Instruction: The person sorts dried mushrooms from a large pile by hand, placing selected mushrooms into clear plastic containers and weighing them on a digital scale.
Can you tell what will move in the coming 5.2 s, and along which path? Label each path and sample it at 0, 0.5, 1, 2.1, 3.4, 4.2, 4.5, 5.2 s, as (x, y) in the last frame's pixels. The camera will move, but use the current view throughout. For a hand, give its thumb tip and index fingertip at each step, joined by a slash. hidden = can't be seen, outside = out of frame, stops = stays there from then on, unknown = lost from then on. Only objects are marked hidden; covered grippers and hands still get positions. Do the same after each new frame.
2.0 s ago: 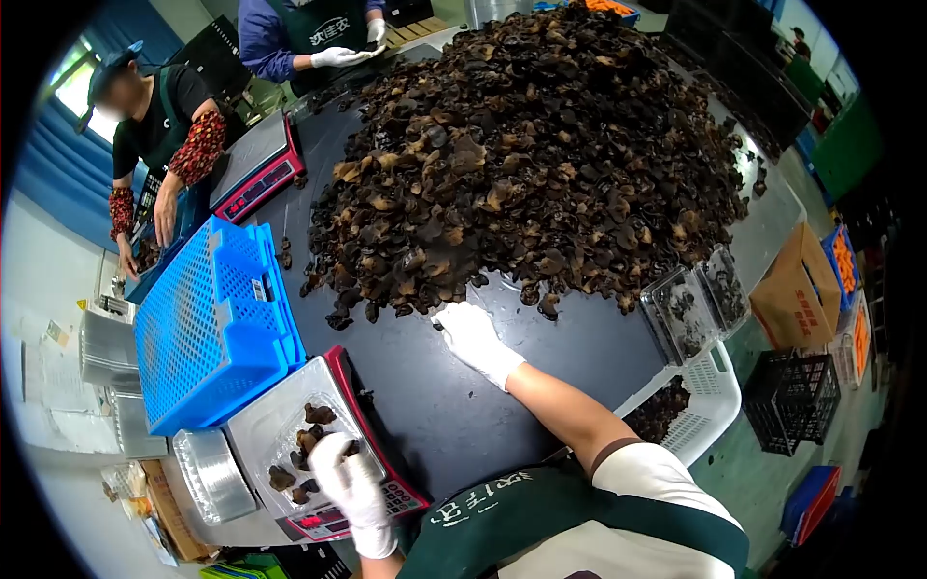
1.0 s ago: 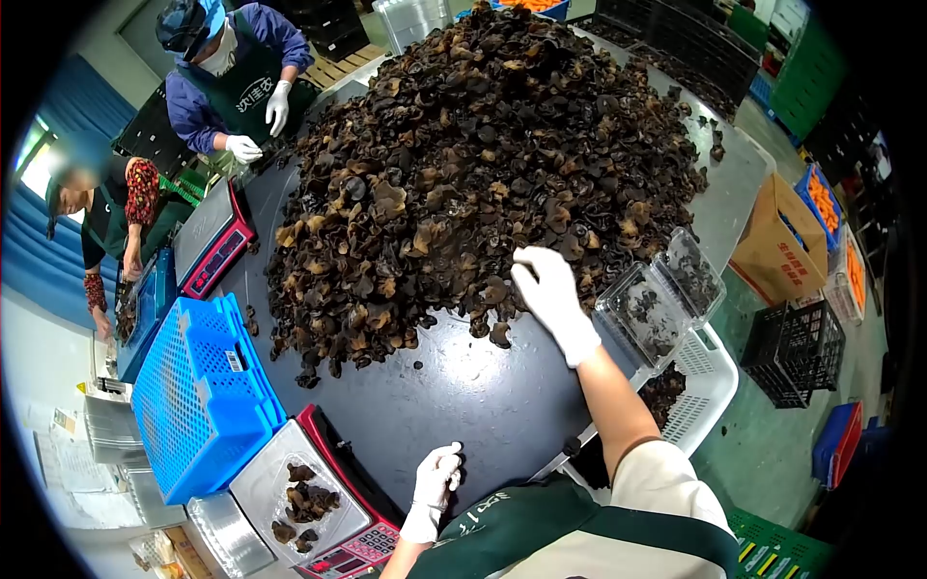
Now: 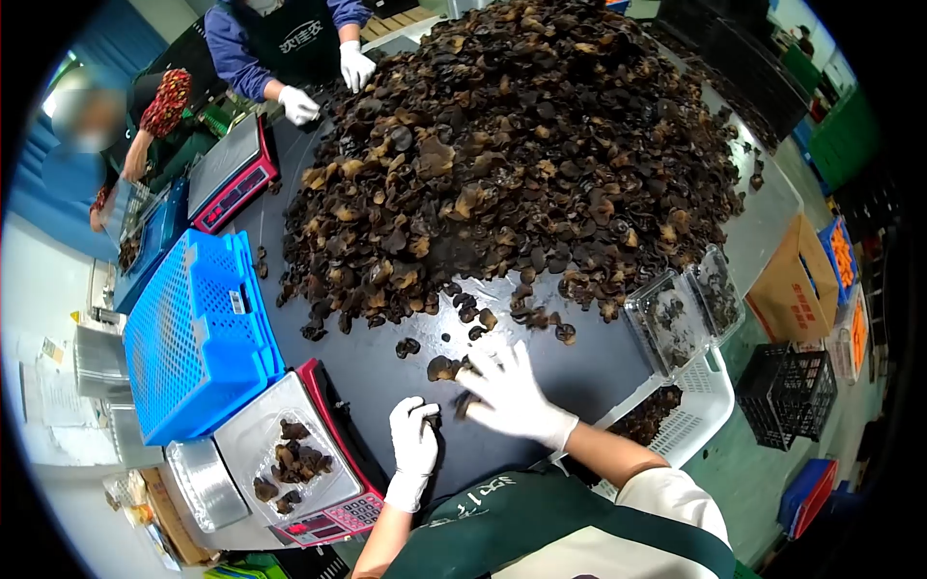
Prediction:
handful of dark mushrooms: (456, 384) (450, 396) (450, 396) (460, 424) (425, 432) (435, 435) (443, 443) (537, 355)
left hand: (424, 424)/(432, 408) (404, 426)/(401, 391) (413, 382)/(426, 349) (433, 427)/(450, 422) (406, 453)/(394, 417) (431, 453)/(416, 414) (458, 465)/(425, 420) (462, 433)/(464, 414)
right hand: (470, 410)/(462, 374) (505, 318)/(508, 290) (453, 446)/(437, 428) (497, 422)/(479, 408) (459, 434)/(449, 425) (480, 479)/(453, 438) (460, 452)/(437, 429) (547, 332)/(526, 340)

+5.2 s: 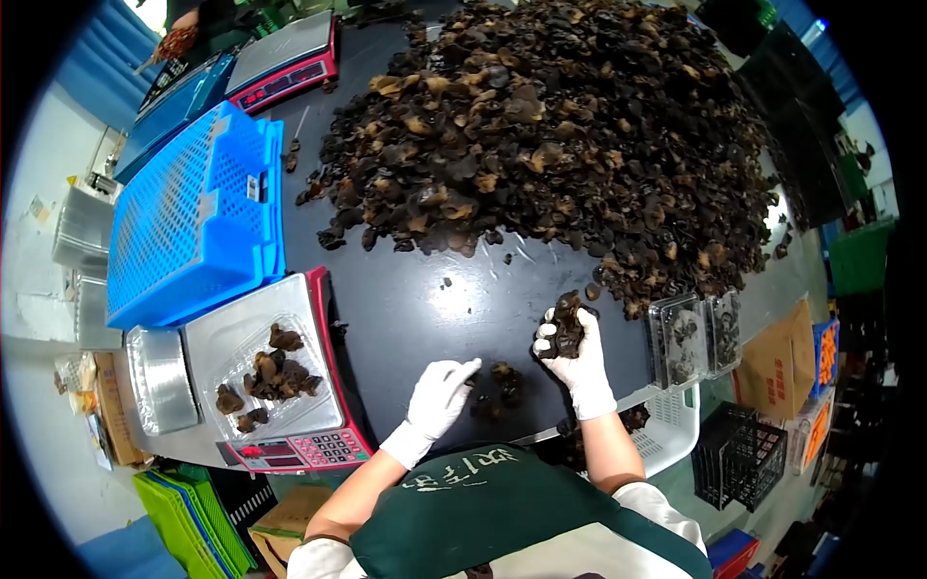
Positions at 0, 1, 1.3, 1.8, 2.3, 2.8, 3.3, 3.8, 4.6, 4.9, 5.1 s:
clear plastic tray: (268, 378) (268, 378) (268, 378) (268, 378) (268, 378) (268, 378) (268, 378) (259, 367) (152, 236) (135, 220) (135, 220)
handful of dark mushrooms: (566, 327) (336, 357) (252, 383) (245, 386) (255, 388) (256, 386) (275, 376) (258, 366) (150, 238) (136, 220) (136, 220)
left hand: (466, 386)/(476, 366) (224, 387)/(220, 376) (241, 391)/(229, 372) (186, 421)/(180, 394) (219, 405)/(212, 369) (279, 410)/(238, 370) (205, 425)/(200, 413) (231, 405)/(228, 394) (151, 293)/(148, 290) (135, 338)/(131, 332) (150, 383)/(147, 381)
right hand: (580, 308)/(557, 310) (318, 375)/(312, 350) (265, 408)/(230, 367) (305, 398)/(274, 337) (296, 411)/(255, 348) (272, 405)/(230, 355) (360, 324)/(352, 303) (336, 348)/(326, 318) (290, 254)/(289, 241) (410, 288)/(405, 276) (516, 307)/(511, 295)

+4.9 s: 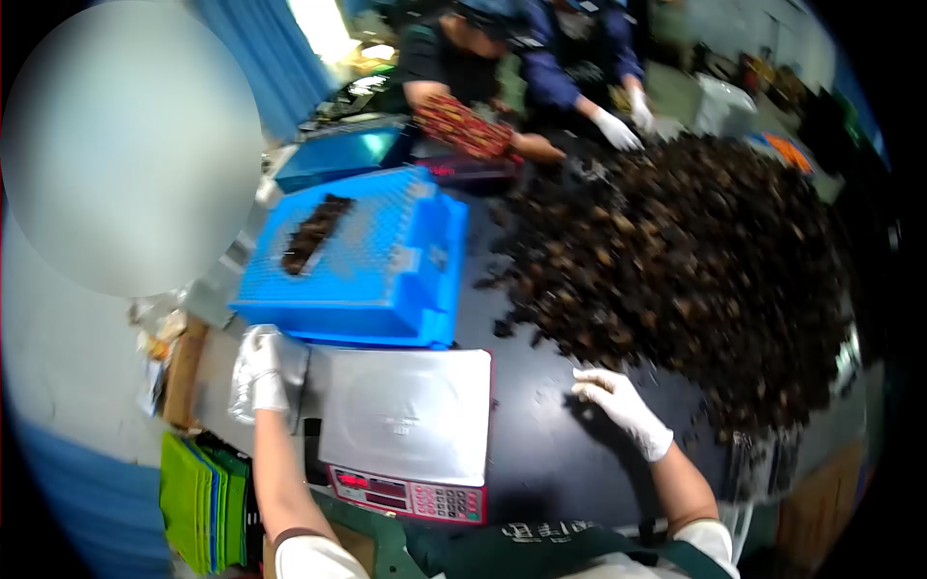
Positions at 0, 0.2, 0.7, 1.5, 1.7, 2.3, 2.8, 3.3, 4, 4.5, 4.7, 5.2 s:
clear plastic tray: (267, 379) (267, 379) (266, 380) (426, 424) (429, 423) (426, 414) stops
handful of dark mushrooms: hidden hidden hidden hidden hidden hidden hidden hidden (655, 351) (641, 409) (625, 426) (611, 443)
left hand: (267, 335)/(263, 326) (254, 377)/(250, 373) (244, 381)/(244, 383) (398, 467)/(400, 462) (409, 468)/(415, 461) (407, 471)/(396, 456) (641, 419)/(649, 384) (693, 459)/(697, 454) (634, 362)/(626, 330) (608, 422)/(606, 395) (575, 477)/(578, 460) (563, 495)/(570, 474)
right hand: (579, 388)/(572, 377) (648, 419)/(644, 409) (635, 536)/(636, 516) (678, 399)/(678, 391) (563, 403)/(552, 393) (595, 403)/(593, 399) (652, 546)/(649, 541) (706, 435)/(703, 430) (647, 355)/(656, 331) (633, 428)/(648, 398) (607, 498)/(609, 485) (590, 499)/(596, 474)

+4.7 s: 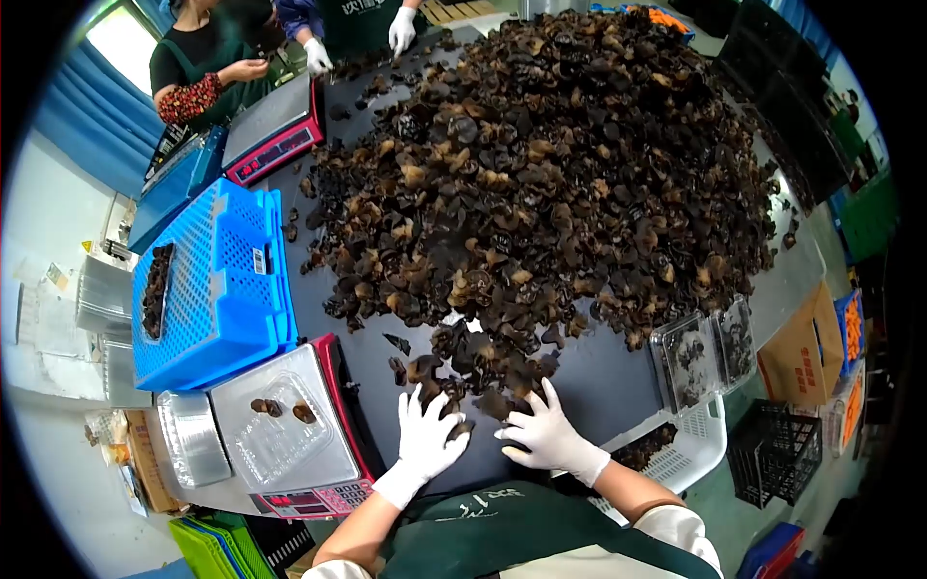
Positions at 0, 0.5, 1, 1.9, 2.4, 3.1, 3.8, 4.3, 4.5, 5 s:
handful of dark mushrooms: (482, 376) (470, 401) (452, 427) stops
left hand: (465, 435)/(459, 418) (459, 458)/(455, 435) (417, 445)/(419, 432) (461, 439)/(462, 431) (445, 428)/(446, 422) (502, 435)/(499, 432) (431, 428)/(426, 405) (429, 434)/(431, 414) (413, 417)/(412, 401) (427, 375)/(425, 361)
right hand: (508, 450)/(504, 436) (486, 456)/(483, 428) (489, 357)/(486, 321) (548, 442)/(538, 433) (532, 421)/(527, 394) (539, 367)/(534, 350) (458, 359)/(459, 326) (469, 439)/(458, 427) (543, 363)/(539, 350) (542, 383)/(542, 378)

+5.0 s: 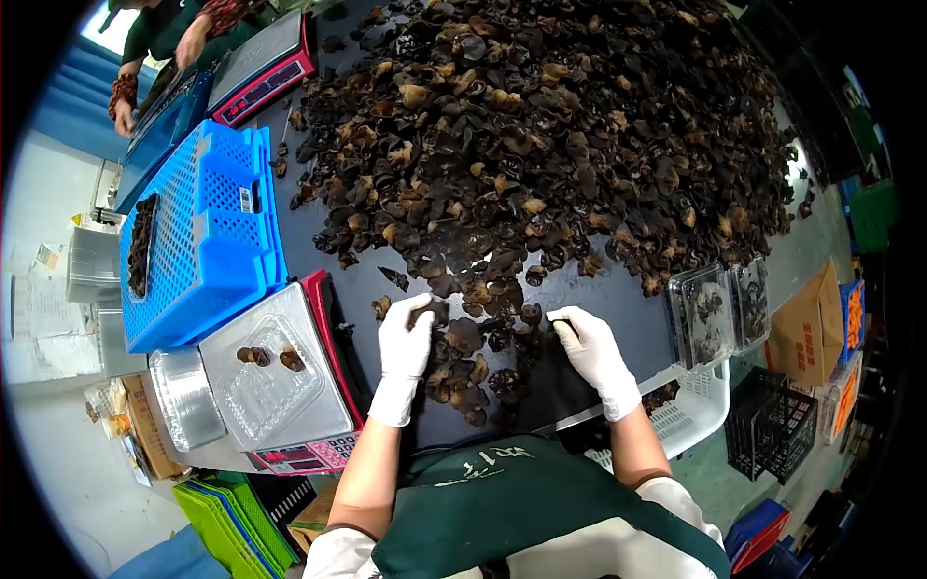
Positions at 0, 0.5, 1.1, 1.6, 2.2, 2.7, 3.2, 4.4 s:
handful of dark mushrooms: (463, 371) (463, 371) (463, 371) (463, 371) (469, 383) (471, 385) (452, 367) (258, 396)
left hand: (427, 313)/(425, 298) (400, 356)/(395, 334) (404, 351)/(388, 322) (396, 322)/(373, 293) (448, 346)/(437, 306) (471, 421)/(449, 373) (447, 385)/(433, 365) (276, 407)/(217, 380)
right hand: (554, 325)/(554, 319) (519, 363)/(507, 362) (463, 354)/(458, 349) (598, 408)/(579, 397) (497, 381)/(492, 376) (501, 428)/(483, 379) (477, 361)/(467, 352) (259, 398)/(234, 378)

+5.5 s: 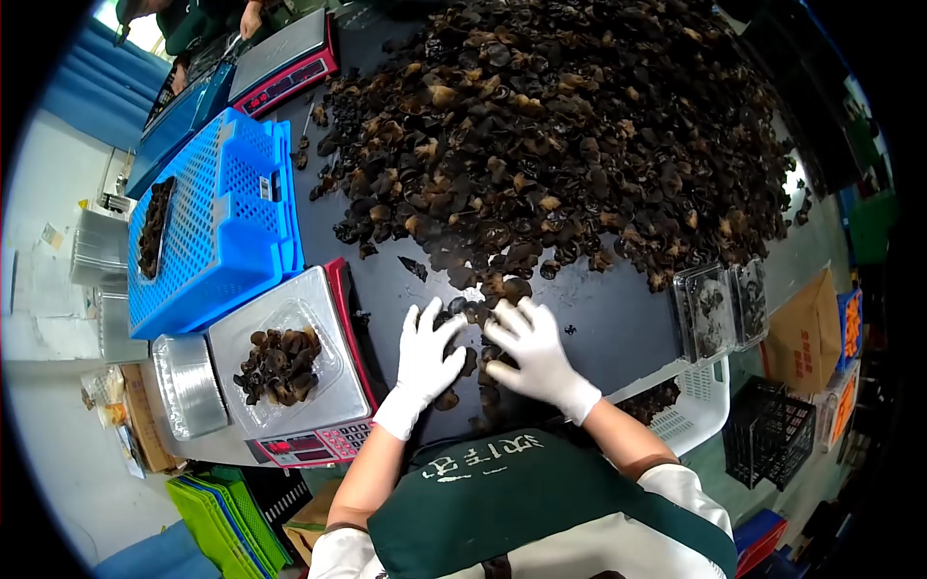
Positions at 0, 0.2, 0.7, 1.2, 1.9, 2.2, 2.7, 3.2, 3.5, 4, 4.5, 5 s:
handful of dark mushrooms: (280, 366) (280, 366) (280, 366) (280, 366) (280, 366) (280, 366) (289, 364) (301, 358) stops
small clump of dark mushrooms: (456, 347) (455, 375) (442, 361) (415, 373) (243, 384) (241, 382) (272, 371) (298, 357) stops
small clump of brown mushrooms: (495, 345) (493, 373) (483, 354) (520, 341) (292, 353) (284, 354) (306, 351) (321, 350) stops
left hand: (461, 354)/(462, 319) (463, 412)/(464, 376) (440, 384)/(437, 368) (422, 389)/(411, 366) (264, 408)/(242, 384) (254, 423)/(231, 398) (289, 416)/(227, 358) (299, 404)/(254, 360) (296, 411)/(246, 361) (321, 376)/(272, 335) (224, 404)/(193, 388) (252, 418)/(244, 411)
right hand: (494, 366)/(489, 325) (498, 413)/(482, 376) (480, 367)/(472, 353) (523, 307)/(509, 309) (264, 397)/(247, 377) (254, 373)/(238, 343) (299, 383)/(256, 323) (315, 369)/(306, 357) (317, 353)/(312, 344) (322, 353)/(321, 338) (425, 282)/(418, 253) (340, 352)/(336, 316)

